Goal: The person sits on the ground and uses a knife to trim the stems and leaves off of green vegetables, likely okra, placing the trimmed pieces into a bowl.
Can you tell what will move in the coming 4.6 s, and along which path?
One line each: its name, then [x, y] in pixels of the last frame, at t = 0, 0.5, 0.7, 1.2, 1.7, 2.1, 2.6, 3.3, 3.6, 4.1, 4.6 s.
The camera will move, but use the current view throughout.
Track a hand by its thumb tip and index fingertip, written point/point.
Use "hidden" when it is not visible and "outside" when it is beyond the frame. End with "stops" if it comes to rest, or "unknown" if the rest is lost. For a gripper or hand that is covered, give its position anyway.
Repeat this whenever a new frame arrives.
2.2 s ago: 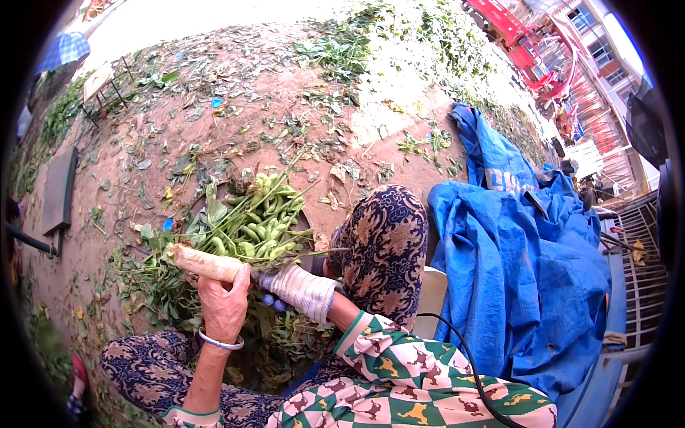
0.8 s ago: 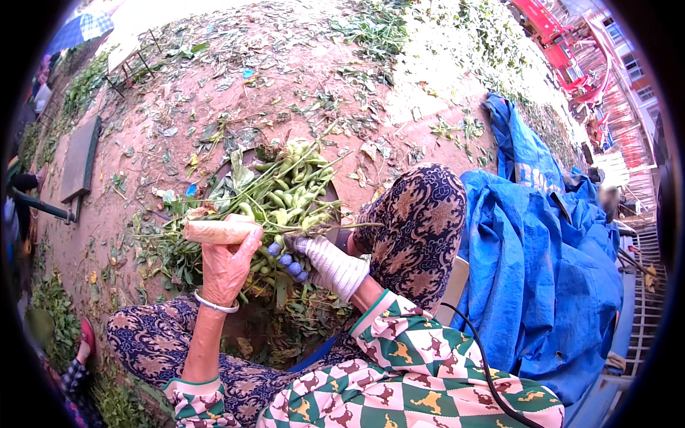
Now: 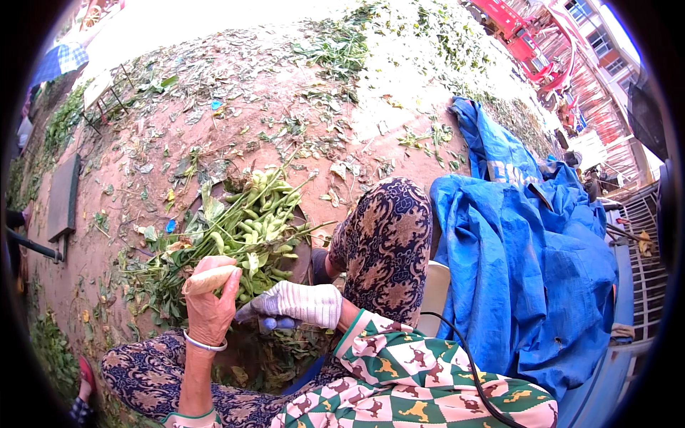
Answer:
pale beige cylindrical roll: [210, 280] [213, 292] [196, 292] [193, 286] [191, 286] [193, 285] [193, 279] [198, 278] [196, 276] [172, 241] [186, 234]
leafy soybean stalk with pods: [249, 254] [256, 259] [253, 259] [251, 256] [251, 254] [251, 256] [254, 251] [258, 253] [248, 257] [233, 268] [238, 257]
left hand: [236, 275]/[231, 269] [243, 291]/[241, 286] [228, 285]/[226, 283] [226, 284]/[224, 282] [226, 282]/[225, 281] [230, 284]/[226, 282] [229, 279]/[228, 277] [235, 283]/[233, 282] [234, 280]/[233, 279] [207, 244]/[205, 247] [222, 234]/[222, 235]
right hand: [255, 305]/[245, 310] [244, 283]/[251, 303] [246, 284]/[244, 300] [242, 299]/[247, 303] [239, 298]/[249, 300] [236, 294]/[246, 302] [240, 288]/[249, 301] [248, 281]/[246, 308] [251, 286]/[250, 305] [254, 292]/[256, 307] [261, 302]/[242, 296]

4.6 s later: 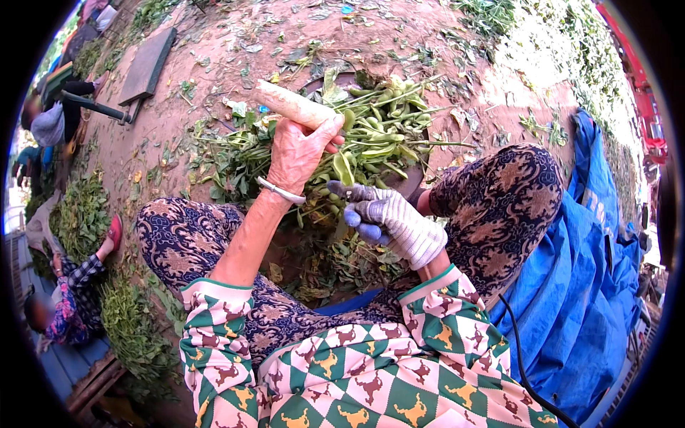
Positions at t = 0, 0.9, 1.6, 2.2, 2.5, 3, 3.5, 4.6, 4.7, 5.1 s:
pale beige cylindrical roll: [296, 107] [307, 144] [294, 156] [295, 156] [300, 152] [293, 135] [309, 134] [289, 167] [280, 155] [293, 160]
leafy soybean stalk with pods: [348, 151] [365, 168] [355, 171] [352, 173] [357, 171] [351, 174] [369, 173] [374, 159] stops
left hand: [341, 120]/[338, 122] [353, 163]/[349, 156] [345, 165]/[345, 169] [344, 174]/[339, 173] [343, 172]/[340, 172] [339, 151]/[335, 150] [345, 147]/[340, 151] [338, 166]/[333, 159] [331, 160]/[330, 158] [336, 169]/[331, 165]
right hand: [355, 207]/[333, 194] [382, 178]/[347, 207] [345, 193]/[355, 204] [345, 187]/[349, 206] [358, 179]/[347, 198] [354, 177]/[346, 203] [342, 198]/[329, 197] [351, 177]/[351, 176] [352, 175]/[351, 181] [333, 189]/[341, 185]

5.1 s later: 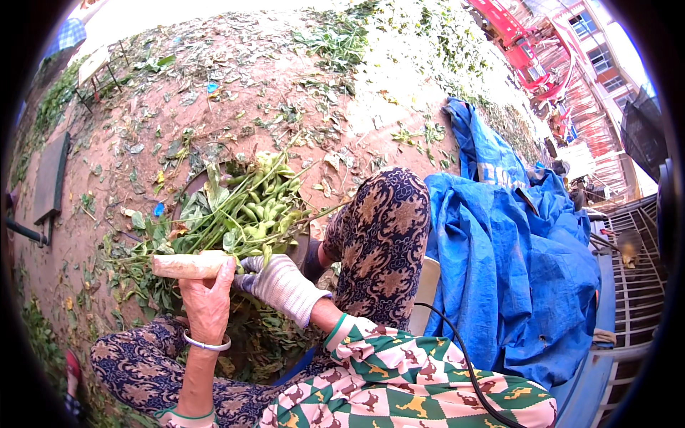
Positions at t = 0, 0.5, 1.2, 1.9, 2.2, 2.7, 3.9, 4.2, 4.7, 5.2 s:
pale beige cylindrical roll: [193, 265] [214, 268] [194, 251] [204, 249] [203, 249] [193, 226] [227, 267] [218, 260] [222, 264] [211, 254]
leafy soybean stalk with pods: [257, 245] [259, 247] [252, 247] [257, 249] [257, 250] [252, 251] [271, 245] [268, 249] [271, 245] [273, 247]
left hand: [229, 262]/[225, 259] [240, 261]/[233, 260] [235, 251]/[232, 253] [243, 254]/[238, 254] [245, 258]/[241, 256] [241, 240]/[237, 233] [263, 264]/[261, 260] [260, 261]/[257, 256] [259, 264]/[256, 262] [255, 261]/[252, 259]
right hand: [236, 277]/[242, 270] [241, 273]/[249, 268] [251, 253]/[245, 273] [251, 273]/[249, 271] [259, 250]/[253, 269] [247, 265]/[246, 283] [270, 256]/[274, 272] [263, 273]/[272, 274] [270, 285]/[262, 278] [266, 271]/[268, 279]

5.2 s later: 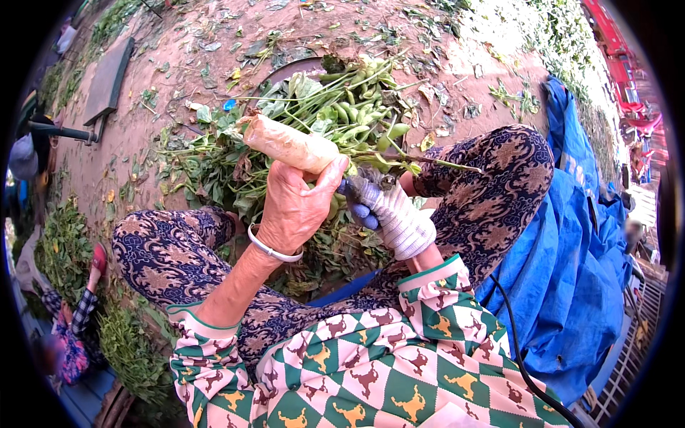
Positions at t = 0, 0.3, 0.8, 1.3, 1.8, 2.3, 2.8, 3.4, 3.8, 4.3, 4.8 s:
pale beige cylindrical roll: [291, 146] [309, 144] [324, 159] [341, 168] [306, 170] [296, 164] [306, 168] [270, 156] [337, 80] [268, 62] [274, 84]
leafy soybean stalk with pods: [362, 156] [358, 162] [364, 192] [361, 206] [371, 204] [360, 218] [378, 223] [355, 221] [377, 203] stops
leafy soybean stalk with pods: [338, 94] [338, 94] [338, 94] [338, 94] [338, 94] [338, 94] [338, 94] [338, 94] [354, 94] [321, 86] [337, 116]
left hand: [343, 164]/[338, 162] [348, 170]/[342, 166] [360, 185]/[352, 180] [372, 194]/[359, 193] [350, 188]/[343, 183] [340, 187]/[339, 182] [352, 188]/[350, 184] [316, 171]/[307, 163] [345, 101]/[325, 95] [314, 88]/[306, 85] [314, 117]/[312, 111]
right hand: [351, 179]/[349, 189] [351, 178]/[357, 194] [368, 181]/[362, 201] [365, 210]/[373, 221] [344, 199]/[346, 176] [352, 214]/[345, 217] [388, 233]/[383, 229] [491, 231]/[491, 219] [508, 221]/[505, 209] [444, 127]/[426, 114] [381, 138]/[379, 133]

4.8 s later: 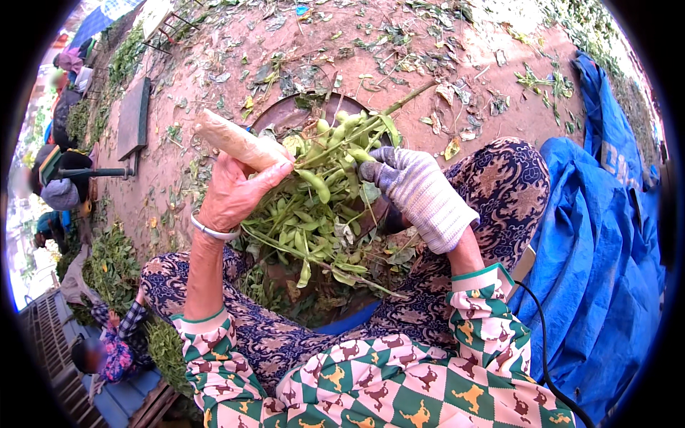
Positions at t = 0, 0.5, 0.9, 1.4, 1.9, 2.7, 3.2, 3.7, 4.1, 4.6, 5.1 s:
pale beige cylindrical roll: [243, 143] [291, 163] [289, 165] [288, 164] [284, 173] [307, 175] [302, 173] [285, 180] [298, 199] [291, 187] [303, 192]
leafy soybean stalk with pods: [326, 150] [343, 155] [347, 155] [349, 154] [350, 153] [360, 152] [359, 162] [355, 162] [367, 164] stops
left hand: [288, 167]/[287, 160] [347, 169]/[348, 163] [345, 168]/[342, 159] [346, 168]/[342, 162] [338, 170]/[342, 164] [358, 184]/[354, 184] [352, 189]/[347, 186] [336, 188]/[339, 185] [347, 204]/[352, 196] [337, 194]/[346, 184] [359, 209]/[357, 202]
right hand: [365, 173]/[367, 164] [369, 193]/[381, 183] [364, 199]/[380, 191] [357, 195]/[367, 196] [354, 196]/[364, 197] [372, 199]/[375, 196] [359, 193]/[364, 192] [372, 190]/[365, 191] [370, 200]/[362, 201] [373, 228]/[366, 240] [358, 222]/[367, 227]

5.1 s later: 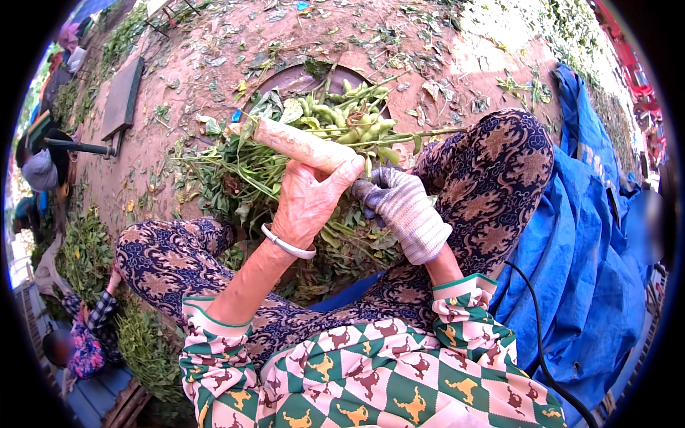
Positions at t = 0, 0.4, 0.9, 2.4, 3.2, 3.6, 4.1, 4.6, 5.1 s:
pale beige cylindrical roll: [304, 147] [303, 153] [314, 147] [311, 143] [314, 141] [302, 140] [356, 130] [323, 135] [292, 145]
leafy soybean stalk with pods: [361, 143] [362, 144] [361, 144] [364, 149] [365, 148] [362, 152] [381, 149] [373, 145] [359, 142]
left hand: [360, 165]/[357, 161] [355, 166]/[353, 161] [361, 164]/[358, 161] [363, 161]/[357, 156] [361, 162]/[355, 157] [351, 154]/[347, 148] [381, 147]/[372, 140] [366, 158]/[360, 145] [347, 154]/[346, 150]
right hand: [354, 186]/[361, 195] [354, 186]/[365, 195] [356, 181]/[359, 189] [363, 186]/[364, 175] [358, 177]/[354, 190] [353, 184]/[339, 183] [355, 199]/[347, 198] [394, 149]/[363, 175] [366, 174]/[353, 184]

